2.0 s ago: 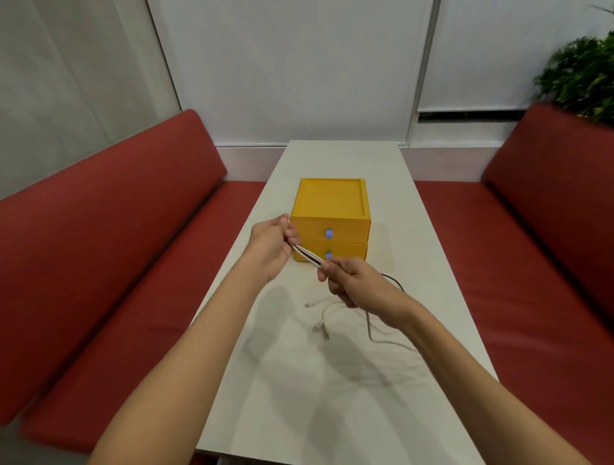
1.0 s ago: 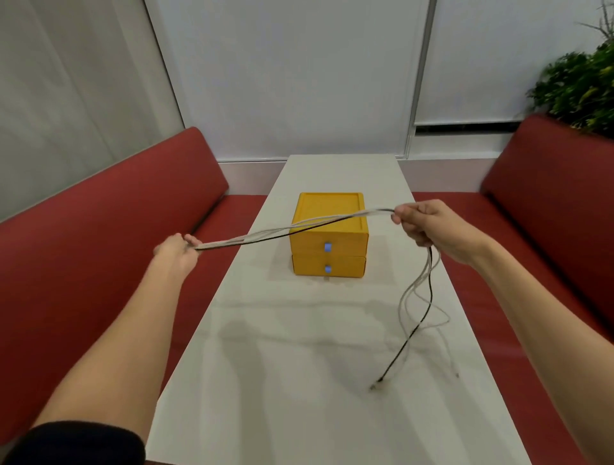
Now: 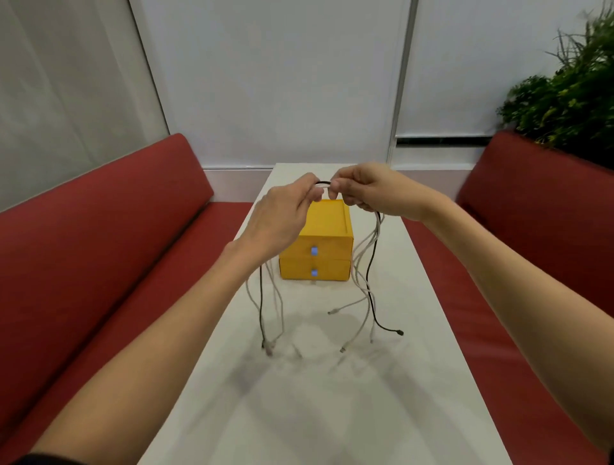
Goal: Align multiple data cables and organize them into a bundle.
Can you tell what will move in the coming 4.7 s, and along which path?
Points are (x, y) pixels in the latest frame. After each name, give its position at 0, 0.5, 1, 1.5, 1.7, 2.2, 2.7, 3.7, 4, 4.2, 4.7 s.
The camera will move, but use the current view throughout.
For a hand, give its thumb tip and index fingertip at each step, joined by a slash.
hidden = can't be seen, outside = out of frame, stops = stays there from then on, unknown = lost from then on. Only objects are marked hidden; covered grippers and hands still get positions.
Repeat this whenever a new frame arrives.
bundle of white and black data cables: (325, 183) (295, 159) (290, 149) (295, 142) (309, 137) (364, 144) (354, 192) (289, 139) (302, 150) (310, 160) (324, 152)
left hand: (320, 185)/(316, 198) (262, 144)/(263, 152) (259, 135)/(260, 149) (274, 130)/(276, 147) (291, 129)/(294, 148) (358, 138)/(352, 155) (334, 189)/(336, 209) (262, 121)/(276, 142) (280, 136)/(294, 156) (290, 147)/(303, 165) (308, 137)/(318, 159)
right hand: (331, 182)/(331, 201) (371, 204)/(370, 221) (427, 239)/(413, 234) (410, 255)/(406, 266) (403, 262)/(394, 276) (362, 163)/(353, 153) (377, 201)/(367, 208) (412, 254)/(406, 267) (417, 252)/(411, 268) (405, 267)/(416, 263) (404, 275)/(400, 292)

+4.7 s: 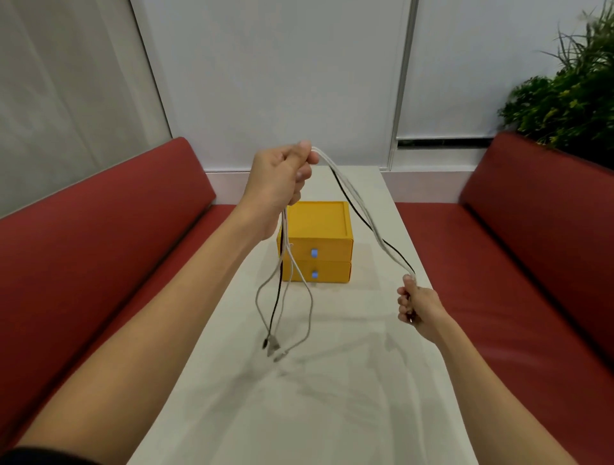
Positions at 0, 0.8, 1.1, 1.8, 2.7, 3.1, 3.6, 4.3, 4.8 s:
bundle of white and black data cables: (322, 155) (363, 155) (370, 119) (453, 110) (376, 160) (345, 219) (344, 257) (356, 197) (354, 184)
left hand: (305, 141)/(315, 162) (355, 143)/(357, 169) (335, 160)/(335, 182) (285, 234)/(280, 246) (215, 118)/(228, 141) (272, 148)/(271, 172) (311, 167)/(302, 173) (254, 195)/(240, 206) (222, 204)/(229, 223)
right hand: (404, 277)/(399, 294) (364, 146)/(364, 171) (375, 104)/(374, 130) (474, 92)/(468, 115) (413, 175)/(408, 180) (396, 266)/(382, 259) (337, 157)/(336, 115) (362, 203)/(368, 208) (373, 189)/(371, 193)

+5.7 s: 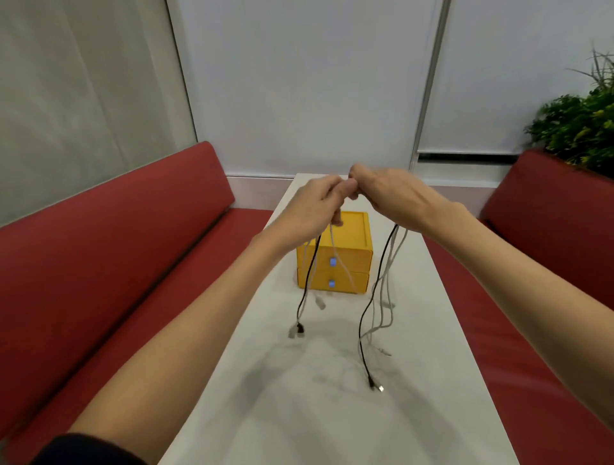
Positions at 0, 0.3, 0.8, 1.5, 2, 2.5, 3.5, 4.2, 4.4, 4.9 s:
bundle of white and black data cables: (353, 186) (349, 210) (341, 203) (344, 174) (342, 171) (311, 146) (404, 155) (393, 166) (416, 171) (425, 229)
left hand: (353, 179)/(356, 199) (350, 208)/(348, 231) (333, 200)/(331, 225) (316, 148)/(326, 173) (314, 133)/(323, 161) (283, 110)/(297, 137) (389, 128)/(393, 154) (335, 196)/(331, 221) (317, 218)/(308, 240) (314, 187)/(304, 206)
right hand: (360, 184)/(357, 184) (359, 214)/(352, 210) (356, 211)/(350, 208) (385, 216)/(377, 232) (399, 243)/(392, 260) (409, 283)/(397, 290) (449, 275)/(444, 258) (403, 159)/(398, 172) (427, 168)/(420, 179) (409, 213)/(405, 182)

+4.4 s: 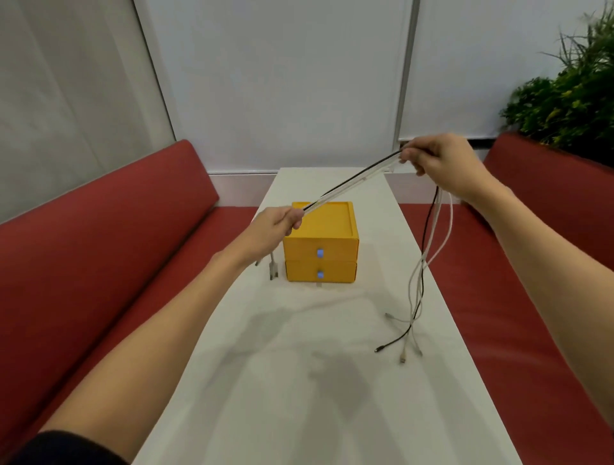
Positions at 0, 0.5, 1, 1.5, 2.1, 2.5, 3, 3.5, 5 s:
bundle of white and black data cables: (395, 155) (407, 212) (371, 234) (365, 168) (308, 193) (296, 210) (299, 223) (293, 243) (371, 170)
left hand: (301, 207)/(294, 230) (296, 176)/(287, 197) (308, 179)/(295, 193) (213, 175)/(203, 186) (137, 146)/(132, 155) (108, 154)/(104, 158) (109, 176)/(103, 179) (165, 126)/(176, 135) (288, 129)/(304, 161)
right hand: (406, 151)/(400, 163) (392, 197)/(386, 167) (347, 182)/(340, 187) (410, 175)/(398, 179) (438, 242)/(431, 248) (449, 275)/(448, 287) (459, 283)/(458, 282) (428, 322)/(427, 337) (314, 121)/(326, 140)

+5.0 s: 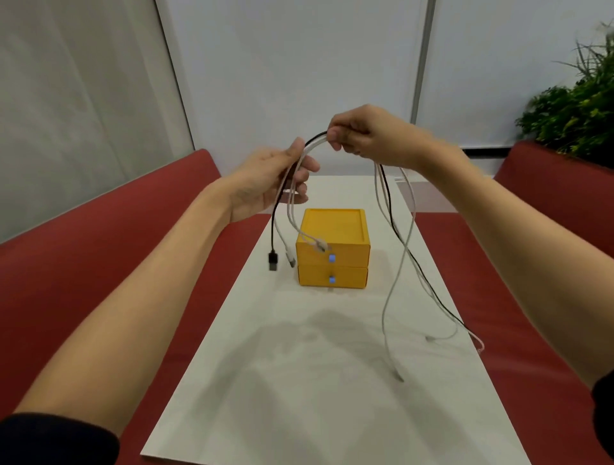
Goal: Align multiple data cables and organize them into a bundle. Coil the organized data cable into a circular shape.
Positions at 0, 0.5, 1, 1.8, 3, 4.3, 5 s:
bundle of white and black data cables: (381, 177) (336, 153) (328, 206) (346, 210) (353, 215) (347, 248) (338, 253)
left hand: (303, 139)/(317, 169) (233, 142)/(223, 140) (188, 149)/(195, 143) (289, 149)/(295, 152) (333, 195)/(337, 203) (325, 235)/(335, 242) (332, 239)/(321, 250)
right hand: (327, 132)/(338, 150) (342, 155)/(341, 173) (335, 209)/(338, 224) (329, 164)/(318, 174) (341, 184)/(347, 201) (346, 204)/(343, 225) (336, 216)/(332, 236)

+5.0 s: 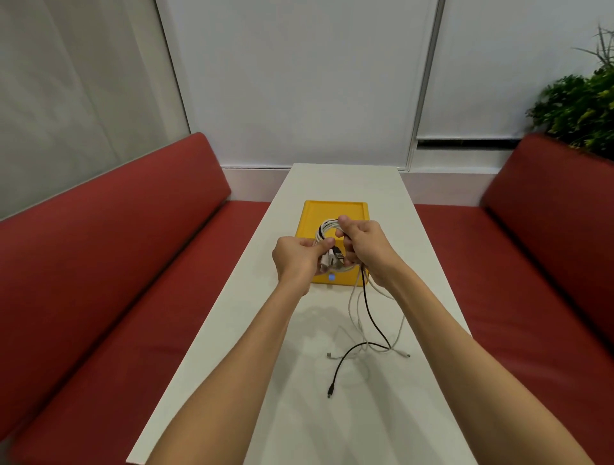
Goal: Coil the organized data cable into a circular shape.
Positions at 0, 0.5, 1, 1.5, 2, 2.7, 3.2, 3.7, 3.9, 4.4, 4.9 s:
bundle of white and black data cables: (341, 254) (342, 261) (356, 267) (354, 273) (349, 272) (348, 288) (345, 285) (346, 280) (342, 282) (347, 279) (347, 284)
left hand: (335, 238)/(323, 250) (320, 249)/(312, 263) (345, 251)/(327, 259) (344, 261)/(329, 266) (327, 257)/(312, 255) (340, 265)/(346, 279) (330, 254)/(336, 268) (321, 250)/(328, 265) (323, 250)/(331, 265) (335, 249)/(345, 263) (333, 259)/(336, 274)
right hand: (340, 214)/(336, 236) (343, 219)/(341, 243) (361, 224)/(359, 247) (359, 232)/(357, 254) (352, 231)/(352, 254) (351, 247)/(353, 269) (354, 254)/(342, 266) (372, 259)/(358, 263) (361, 269)/(354, 270) (359, 278)/(354, 284) (362, 286)/(351, 276)

